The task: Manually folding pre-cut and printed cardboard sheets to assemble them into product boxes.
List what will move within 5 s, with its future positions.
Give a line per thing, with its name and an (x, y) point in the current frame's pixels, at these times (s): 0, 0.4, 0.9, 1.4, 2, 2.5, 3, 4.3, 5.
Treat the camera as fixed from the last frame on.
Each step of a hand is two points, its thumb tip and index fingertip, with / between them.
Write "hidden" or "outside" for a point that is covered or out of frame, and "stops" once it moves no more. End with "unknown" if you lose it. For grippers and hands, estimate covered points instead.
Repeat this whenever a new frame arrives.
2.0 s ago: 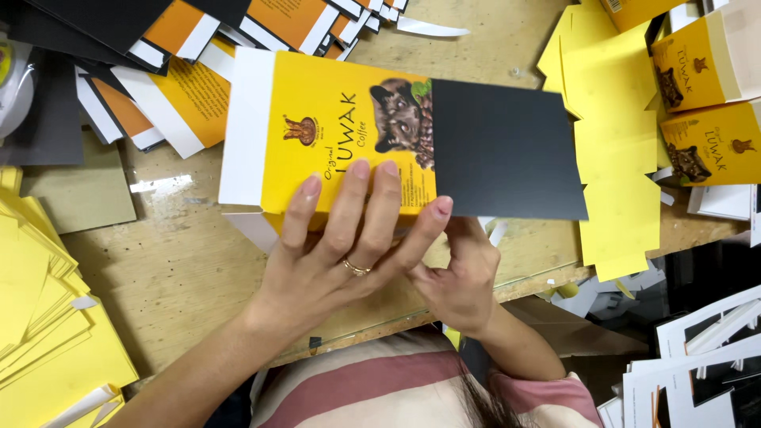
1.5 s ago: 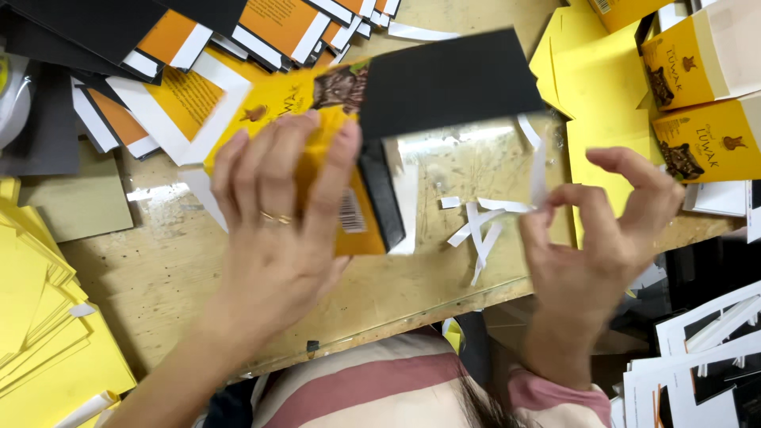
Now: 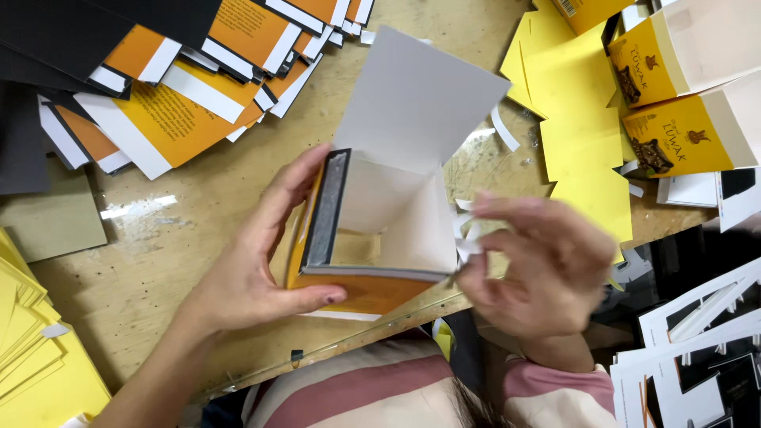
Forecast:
yellow Luwak coffee box: (378, 226) (358, 246) (360, 257) (356, 255) (352, 249) (355, 269) (312, 217) (355, 201) (359, 263)
left hand: (343, 294)/(321, 154) (327, 334)/(282, 243) (314, 325)/(312, 279) (326, 335)/(315, 274) (312, 296)/(298, 264) (340, 385)/(285, 182) (352, 277)/(351, 249) (396, 280)/(405, 262) (360, 361)/(294, 202)
right hand: (499, 235)/(490, 230) (477, 286)/(481, 247) (432, 297)/(421, 241) (426, 309)/(414, 247) (406, 278)/(422, 235) (421, 248)/(427, 227) (383, 325)/(372, 308) (395, 293)/(409, 289) (460, 338)/(443, 180)

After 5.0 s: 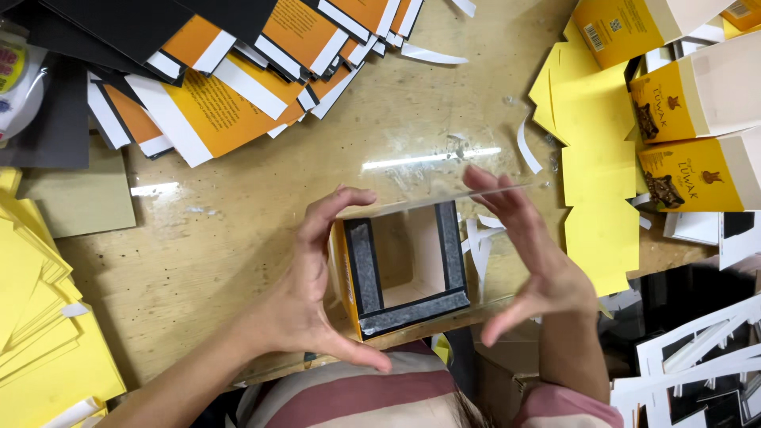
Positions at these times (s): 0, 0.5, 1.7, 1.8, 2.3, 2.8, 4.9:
yellow Luwak coffee box: (401, 267) (404, 271) (395, 268) (396, 267) (396, 263) (401, 265) outside
left hand: (390, 364)/(346, 202) (384, 342)/(368, 230) (395, 343)/(379, 249) (394, 343)/(379, 252) (397, 333)/(377, 242) (396, 332)/(358, 226) (338, 218)/(341, 182)
right hand: (484, 349)/(486, 194) (451, 296)/(433, 218) (442, 317)/(413, 263) (443, 318)/(413, 264) (416, 322)/(395, 301) (382, 422)/(380, 252) outside

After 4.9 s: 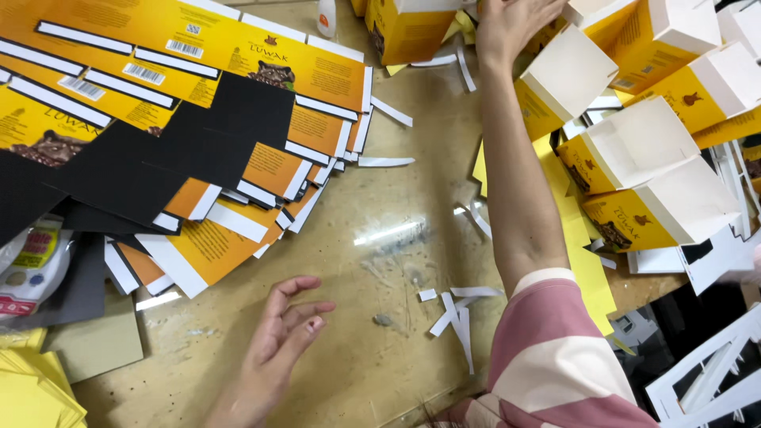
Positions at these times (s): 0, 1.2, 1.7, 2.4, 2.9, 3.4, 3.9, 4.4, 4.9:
yellow Luwak coffee box: (591, 21) (463, 22) (463, 22) hidden hidden hidden hidden hidden hidden
yellow Luwak coffee box: (250, 65) (250, 65) (229, 60) (345, 272) (363, 302) stops
left hand: (315, 320)/(316, 286) (325, 325)/(326, 293) (308, 321)/(307, 287) (244, 315)/(251, 301) (323, 355)/(297, 324) (348, 358)/(324, 300) stops
right hand: outside (355, 80)/(367, 19) (338, 83)/(330, 75) (598, 291)/(500, 248) (422, 329)/(392, 274) (373, 304)/(366, 270) (363, 283)/(360, 265) (364, 274)/(361, 265) (370, 332)/(378, 321)

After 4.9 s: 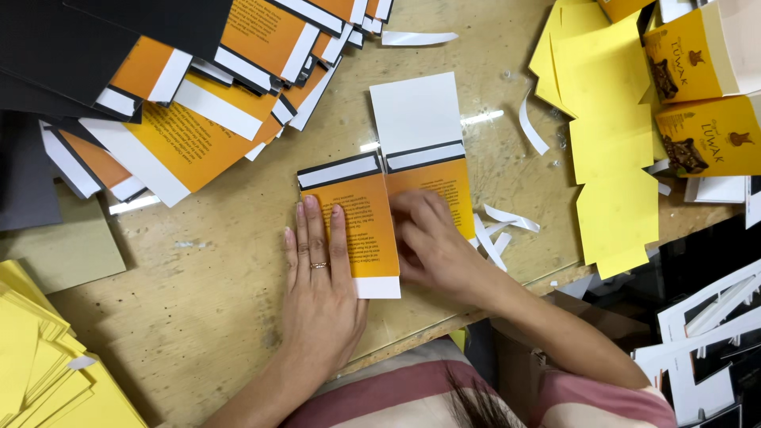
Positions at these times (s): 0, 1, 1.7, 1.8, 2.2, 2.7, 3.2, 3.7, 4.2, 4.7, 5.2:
yellow Luwak coffee box: (385, 212) (388, 216) (389, 218) (392, 218) (401, 243) (390, 258) (385, 301) (407, 230) (368, 231) (372, 224) (412, 259)
left hand: (363, 273)/(337, 211) (401, 281)/(354, 209) (389, 271)/(347, 207) (387, 272)/(322, 204) (395, 288)/(327, 214) (345, 302)/(350, 273) (365, 385)/(350, 277) (434, 346)/(441, 324) (394, 310)/(412, 292) (406, 301)/(387, 298) (393, 330)/(409, 292)
right hand: (388, 251)/(399, 239) (434, 236)/(416, 190) (459, 262)/(425, 251) (481, 229)/(468, 200) (432, 261)/(460, 186) (472, 210)/(453, 181) (445, 215)/(435, 241) (481, 207)/(473, 193) (458, 253)/(444, 272) (440, 252)/(411, 250) (532, 221)/(510, 217)

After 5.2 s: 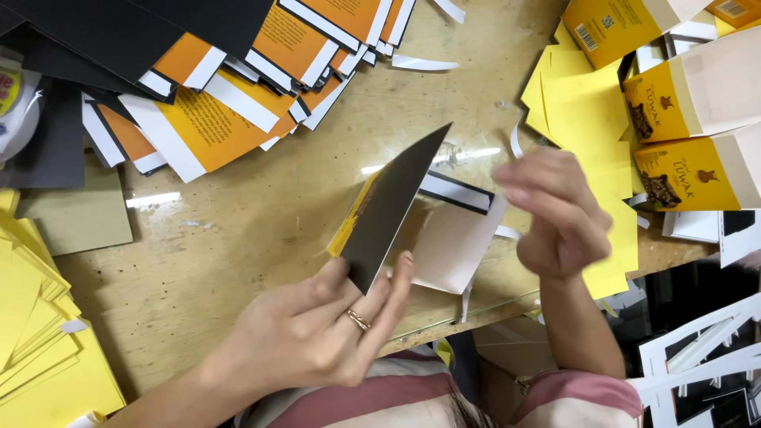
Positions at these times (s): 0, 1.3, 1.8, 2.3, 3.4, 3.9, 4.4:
yellow Luwak coffee box: (410, 226) (383, 196) (376, 184) (356, 180) (403, 275) (411, 248) (404, 279)
white tape backing strip: hidden hidden hidden (475, 260) (493, 314) (557, 321) (608, 327)
left hand: (386, 297)/(403, 267) (391, 235)/(397, 229) (402, 234)/(406, 229) (373, 211)/(377, 208) (377, 296)/(386, 204) (376, 313)/(358, 195) (372, 334)/(352, 260)
right hand: (517, 214)/(498, 211) (413, 289)/(405, 267) (424, 260)/(422, 250) (476, 236)/(480, 235) (470, 285)/(480, 284) (497, 272)/(484, 278) (628, 306)/(598, 304)

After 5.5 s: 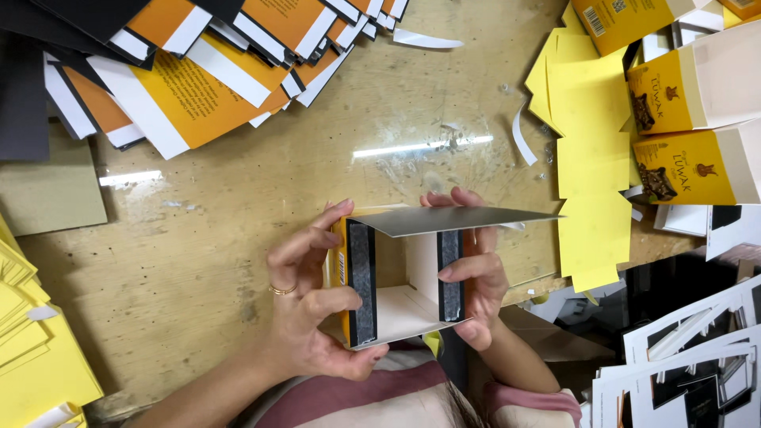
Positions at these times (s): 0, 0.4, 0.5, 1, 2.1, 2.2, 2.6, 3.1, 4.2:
yellow Luwak coffee box: (401, 273) (399, 269) (399, 269) (398, 272) (402, 278) (401, 278) (409, 282) (404, 265) (375, 212)
left hand: (382, 345)/(359, 305) (372, 324)/(356, 303) (370, 320)/(356, 302) (362, 327)/(346, 272) (390, 351)/(362, 212) (393, 351)/(366, 215) (403, 359)/(369, 230) (389, 349)/(333, 228) (395, 298)/(389, 225)
right hand: (465, 322)/(445, 284) (456, 306)/(447, 282) (455, 303)/(449, 281) (459, 288)/(486, 252) (455, 287)/(477, 235) (457, 282)/(475, 234) (514, 257)/(486, 213) (479, 305)/(486, 242) (426, 313)/(423, 310)

